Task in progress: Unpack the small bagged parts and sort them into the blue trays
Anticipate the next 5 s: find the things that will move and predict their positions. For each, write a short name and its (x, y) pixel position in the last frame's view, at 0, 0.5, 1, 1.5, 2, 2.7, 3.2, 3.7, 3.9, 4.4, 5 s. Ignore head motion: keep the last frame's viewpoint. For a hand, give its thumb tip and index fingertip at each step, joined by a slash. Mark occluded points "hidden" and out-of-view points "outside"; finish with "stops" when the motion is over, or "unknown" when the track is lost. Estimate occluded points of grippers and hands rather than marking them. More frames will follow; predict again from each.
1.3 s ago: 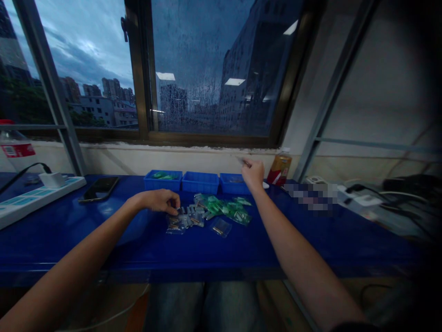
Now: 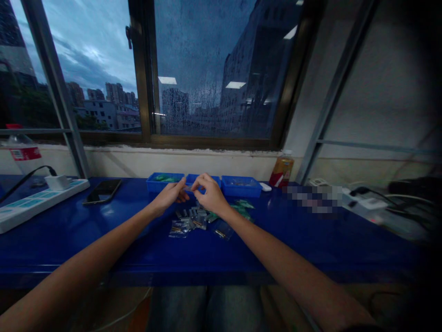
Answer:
small clear bag of parts: (189, 192) (191, 185) (192, 187) (190, 185) (193, 188) (188, 187) (194, 186) (192, 188) (190, 185) (208, 174) hidden
left hand: (187, 180)/(191, 192) (189, 182)/(187, 183) (190, 183)/(189, 188) (187, 179)/(186, 187) (188, 188)/(191, 189) (185, 187)/(189, 189) (189, 190)/(190, 176) (189, 190)/(190, 189) (186, 185)/(187, 184) (192, 196)/(195, 191) (194, 210)/(197, 209)
right hand: (196, 190)/(193, 192) (194, 182)/(193, 190) (196, 184)/(194, 185) (200, 187)/(194, 188) (194, 181)/(192, 189) (192, 188)/(188, 189) (197, 184)/(193, 187) (194, 192)/(188, 192) (199, 186)/(191, 184) (212, 172)/(208, 165) (208, 182)/(205, 182)

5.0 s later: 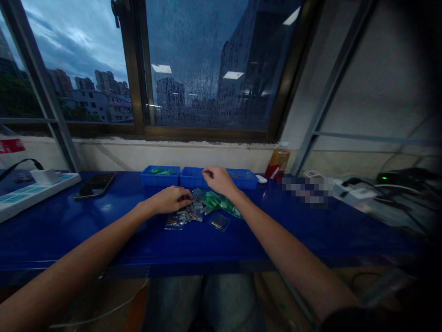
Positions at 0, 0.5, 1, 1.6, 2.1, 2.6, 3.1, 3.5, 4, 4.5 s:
small silver wrapped part: hidden (180, 203) (180, 202) (184, 180) (185, 178) stops
left hand: (190, 202)/(193, 201) (172, 200)/(181, 202) (175, 201)/(177, 202) (181, 177)/(184, 177) (183, 179)/(184, 177) (185, 183)/(187, 177) (184, 177)/(183, 182) (185, 179)/(185, 179) (184, 176)/(185, 177) (183, 177)/(184, 181)
right hand: (204, 175)/(202, 174) (198, 192)/(194, 193) (190, 191)/(188, 190) (186, 185)/(184, 182) (186, 181)/(186, 179) (190, 177)/(188, 181) (188, 180)/(188, 179) stops

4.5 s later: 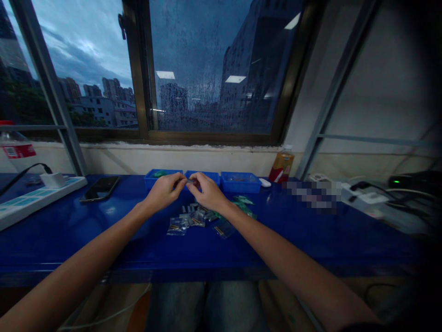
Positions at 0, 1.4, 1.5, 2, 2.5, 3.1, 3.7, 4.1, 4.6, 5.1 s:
left hand: (186, 181)/(186, 185) (186, 182)/(188, 177) (186, 183)/(188, 179) (187, 184)/(189, 177) (186, 187)/(187, 183) (179, 212)/(181, 211) (181, 212)/(182, 211) (180, 212)/(181, 210) (180, 211)/(181, 209) (180, 206)/(180, 206)
right hand: (189, 185)/(189, 182) (192, 180)/(190, 183) (193, 179)/(191, 183) (192, 181)/(190, 182) (194, 182)/(194, 181) (216, 176)/(217, 176) (215, 179)/(216, 180) (215, 179)/(216, 181) (215, 175)/(216, 179) (214, 174)/(216, 179)

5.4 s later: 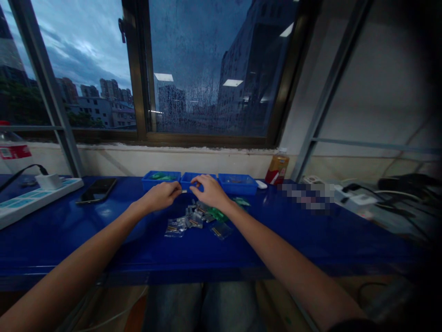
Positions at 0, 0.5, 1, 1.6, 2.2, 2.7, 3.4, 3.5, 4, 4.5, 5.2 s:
small silver wrapped part: (184, 191) (184, 187) (185, 183) (186, 183) (187, 183) (196, 178) hidden hidden hidden hidden hidden
small silver wrapped part: hidden hidden hidden hidden hidden hidden hidden hidden (185, 213) (186, 194) (188, 185)
left hand: (180, 191)/(180, 193) (182, 185)/(181, 192) (185, 185)/(183, 188) (185, 186)/(185, 185) (186, 186)/(186, 185) (185, 191)/(185, 193) (178, 206)/(190, 209) (180, 207)/(189, 208) (181, 215)/(185, 211) (183, 196)/(185, 195) (186, 190)/(188, 186)
right hand: (191, 188)/(191, 184) (189, 190)/(189, 188) (189, 185)/(188, 183) (190, 183)/(189, 187) (190, 184)/(189, 186) (199, 177)/(199, 179) (213, 179)/(212, 178) (213, 180)/(212, 179) (213, 178)/(212, 181) (191, 189)/(190, 189) (189, 188)/(190, 190)

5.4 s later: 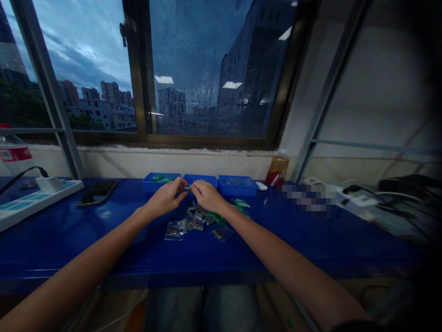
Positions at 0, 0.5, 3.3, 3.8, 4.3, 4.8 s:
small silver wrapped part: (188, 188) (186, 188) (192, 181) (192, 180) (191, 184) hidden
left hand: (187, 193)/(187, 187) (185, 187)/(182, 195) (200, 196)/(204, 191) (191, 184)/(190, 183) (190, 196)/(188, 198) (185, 206)/(194, 204)
right hand: (191, 187)/(192, 194) (189, 191)/(187, 188) (195, 182)/(194, 187) (196, 180)/(194, 187) (196, 183)/(194, 185) (212, 177)/(214, 182)

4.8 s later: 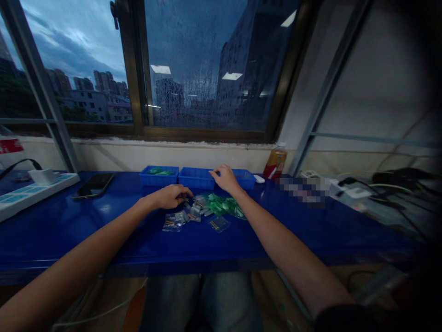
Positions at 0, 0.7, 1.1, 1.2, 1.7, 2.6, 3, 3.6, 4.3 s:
small silver wrapped part: (188, 201) (184, 179) (186, 181) (187, 180) stops
left hand: (184, 198)/(192, 197) (183, 179)/(185, 179) (185, 180)/(186, 182) (186, 182)/(187, 180) (186, 180)/(186, 183) (187, 181)/(187, 182) (187, 178)/(185, 182) (185, 176)/(184, 183) (183, 175)/(183, 183)
right hand: (210, 171)/(212, 175) (189, 186)/(187, 180) (189, 185)/(188, 183) (189, 183)/(189, 183) (189, 181)/(189, 178) stops

